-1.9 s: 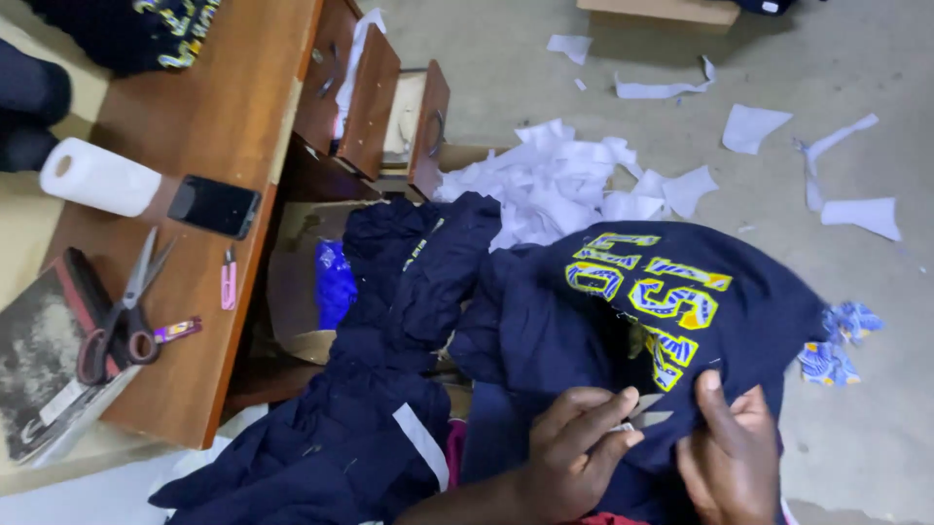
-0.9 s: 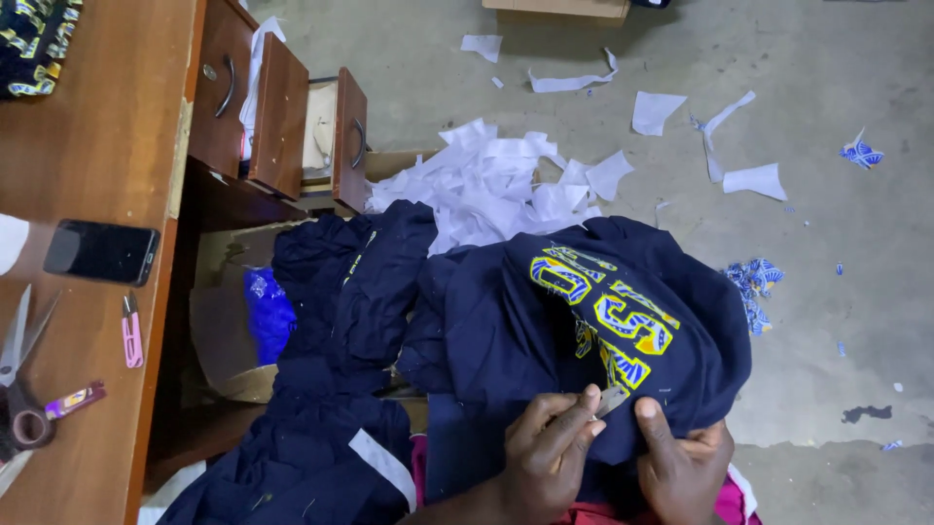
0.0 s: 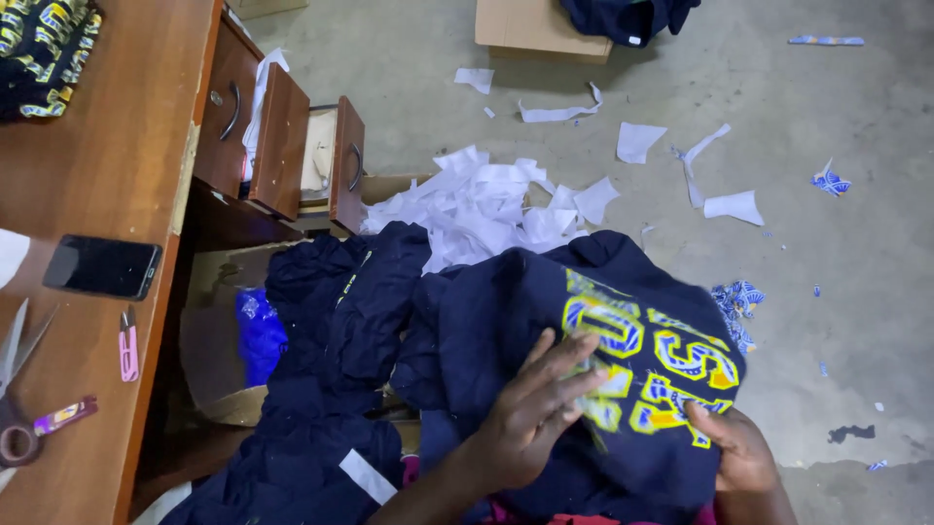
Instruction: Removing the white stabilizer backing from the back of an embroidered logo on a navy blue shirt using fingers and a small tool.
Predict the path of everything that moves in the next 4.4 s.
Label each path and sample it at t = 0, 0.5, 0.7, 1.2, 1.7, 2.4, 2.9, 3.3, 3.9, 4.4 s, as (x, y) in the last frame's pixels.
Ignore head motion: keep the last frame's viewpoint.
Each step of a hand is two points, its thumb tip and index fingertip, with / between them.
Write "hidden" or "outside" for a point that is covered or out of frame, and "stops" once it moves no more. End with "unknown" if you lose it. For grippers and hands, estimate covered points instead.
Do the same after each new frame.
small red-handled thread snips: (575, 400) (514, 381) (529, 427) (556, 412) (553, 416) (554, 409) (559, 435) (572, 430) (575, 435) (564, 424)
left hand: (577, 405)/(607, 375) (524, 386)/(523, 342) (536, 435)/(531, 374) (551, 422)/(559, 392) (547, 426)/(566, 402) (544, 418)/(565, 396) (560, 445)/(561, 404) (574, 445)/(564, 404) (575, 451)/(564, 411) (566, 444)/(554, 409)
right hand: (685, 411)/(655, 375) (623, 433)/(620, 388) (619, 437)/(617, 389) (630, 469)/(612, 395) (632, 472)/(618, 410) (633, 473)/(622, 418) (620, 440)/(637, 386) (608, 449)/(632, 387) (603, 453)/(622, 391) (604, 454)/(624, 399)

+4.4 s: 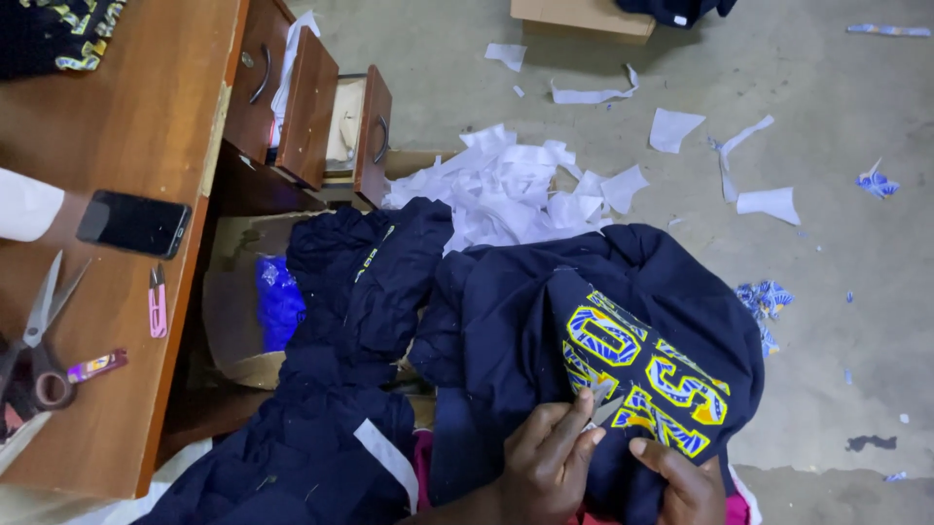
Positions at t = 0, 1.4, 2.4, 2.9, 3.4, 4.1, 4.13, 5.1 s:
left hand: (595, 429)/(586, 393) (604, 428)/(609, 395) (586, 417)/(598, 381) (586, 419)/(603, 385) (579, 411)/(592, 380) (585, 421)/(602, 390) stops
right hand: (631, 442)/(654, 389) (633, 453)/(657, 398) (652, 487)/(659, 423) unknown

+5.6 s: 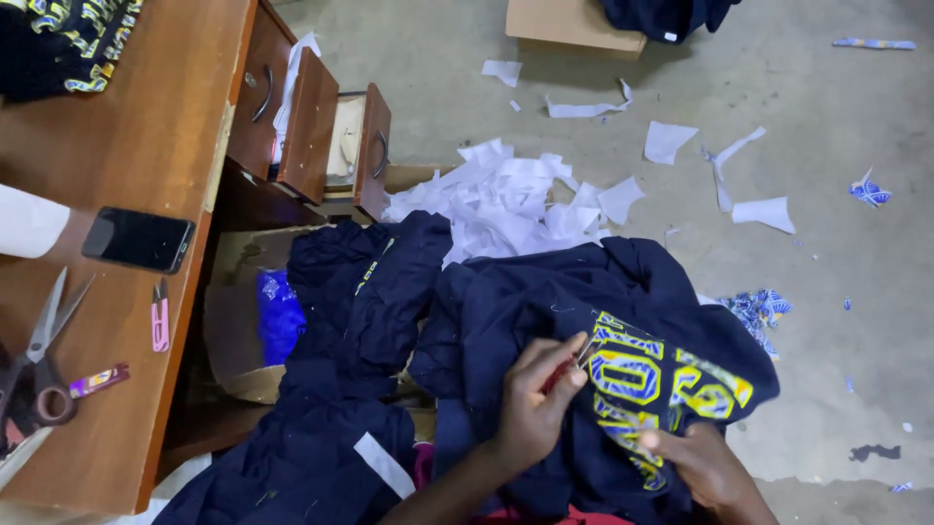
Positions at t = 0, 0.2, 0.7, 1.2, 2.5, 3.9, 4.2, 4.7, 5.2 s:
small red-handled thread snips: (572, 360) (581, 371) (586, 388) (579, 383) (600, 391) (602, 398) (608, 417) (612, 412) (608, 403)
left hand: (582, 372)/(584, 339) (590, 374)/(594, 344) (584, 388)/(596, 374) (575, 383)/(584, 367) (597, 399)/(610, 380) (601, 400)/(612, 385) (606, 421)/(617, 400) (605, 417)/(618, 400) (615, 411)/(624, 395)
right hand: (636, 422)/(625, 388) (651, 412)/(634, 380) (656, 413)/(643, 372) (650, 425)/(641, 374) (678, 407)/(659, 369) (684, 399)/(672, 368) (691, 392)/(689, 347) (692, 392)/(683, 355) (690, 388)/(674, 355)

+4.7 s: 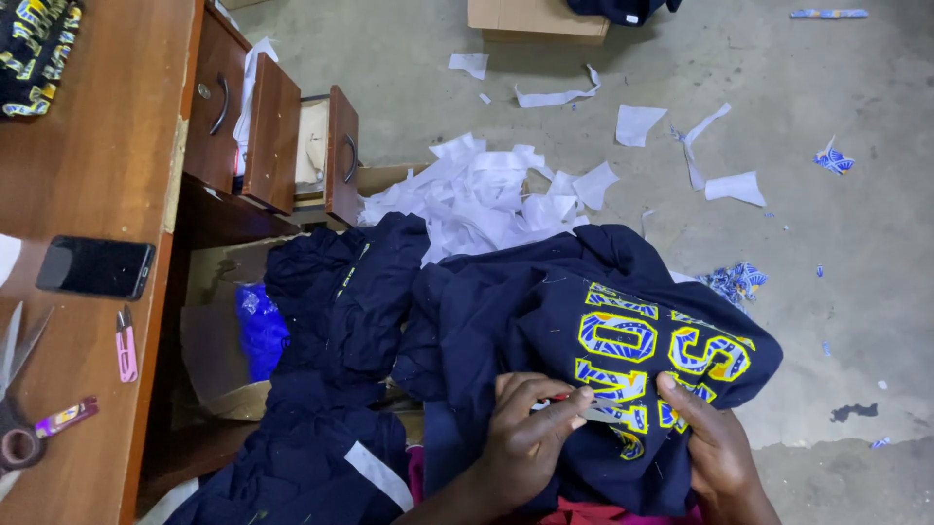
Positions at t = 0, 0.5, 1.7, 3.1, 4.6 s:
left hand: (578, 411)/(588, 394) (588, 404)/(594, 388) (593, 411)/(603, 390) (596, 402)/(610, 391) (599, 414)/(609, 393)

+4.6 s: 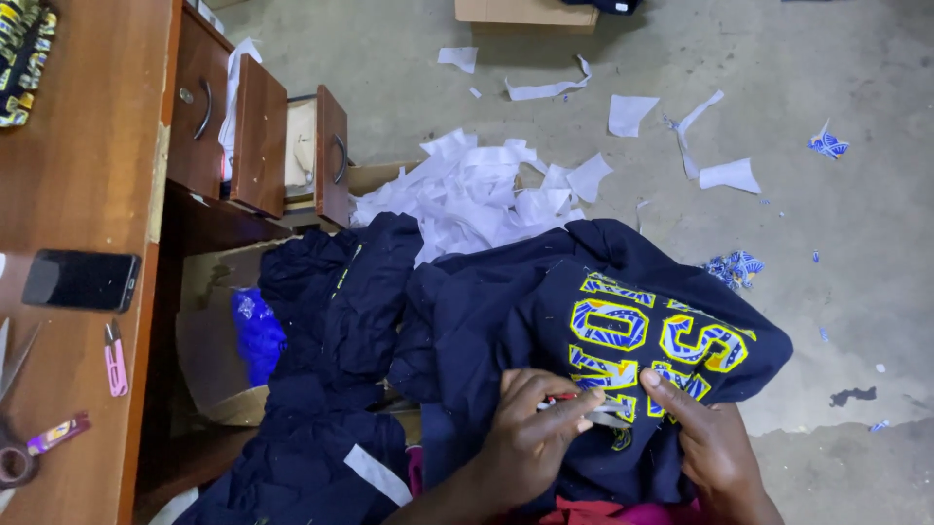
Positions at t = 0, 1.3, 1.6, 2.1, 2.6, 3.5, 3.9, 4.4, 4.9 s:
small red-handled thread snips: (588, 408) (613, 411) (614, 433) (589, 473) (574, 400) (591, 392) (583, 397) (573, 392) (567, 389)
left hand: (590, 415)/(598, 394) (610, 421)/(614, 385) (627, 447)/(622, 392) (609, 478)/(652, 440) (595, 424)/(568, 360) (583, 406)/(583, 376) (579, 407)/(579, 376) (572, 406)/(569, 364) (560, 392)/(563, 379)
right hand: (645, 371)/(646, 335) (677, 419)/(640, 367) (696, 379)/(674, 346) (702, 356)/(651, 334) (710, 349)/(651, 331) (715, 352)/(666, 326) (708, 369)/(666, 339) (645, 396)/(629, 351) (666, 402)/(645, 347)

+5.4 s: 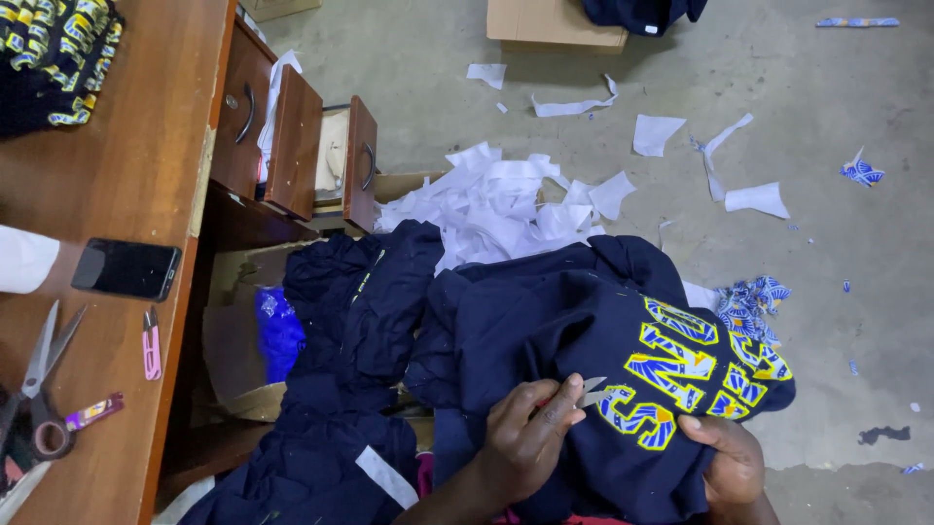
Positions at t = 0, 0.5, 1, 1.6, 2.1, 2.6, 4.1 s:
small red-handled thread snips: (579, 395) (576, 398) (579, 401) (581, 401) (585, 399) (592, 395) (555, 371)
left hand: (579, 400)/(576, 382) (578, 409)/(574, 382) (571, 409)/(575, 392) (573, 406)/(577, 393) (577, 401)/(581, 390) (583, 402)/(591, 380) (560, 370)/(568, 358)
right hand: (686, 417)/(672, 365) (688, 413)/(674, 363) (695, 410)/(676, 370) (692, 410)/(675, 369) (694, 408)/(673, 369) (677, 419)/(654, 373) (639, 445)/(641, 379)

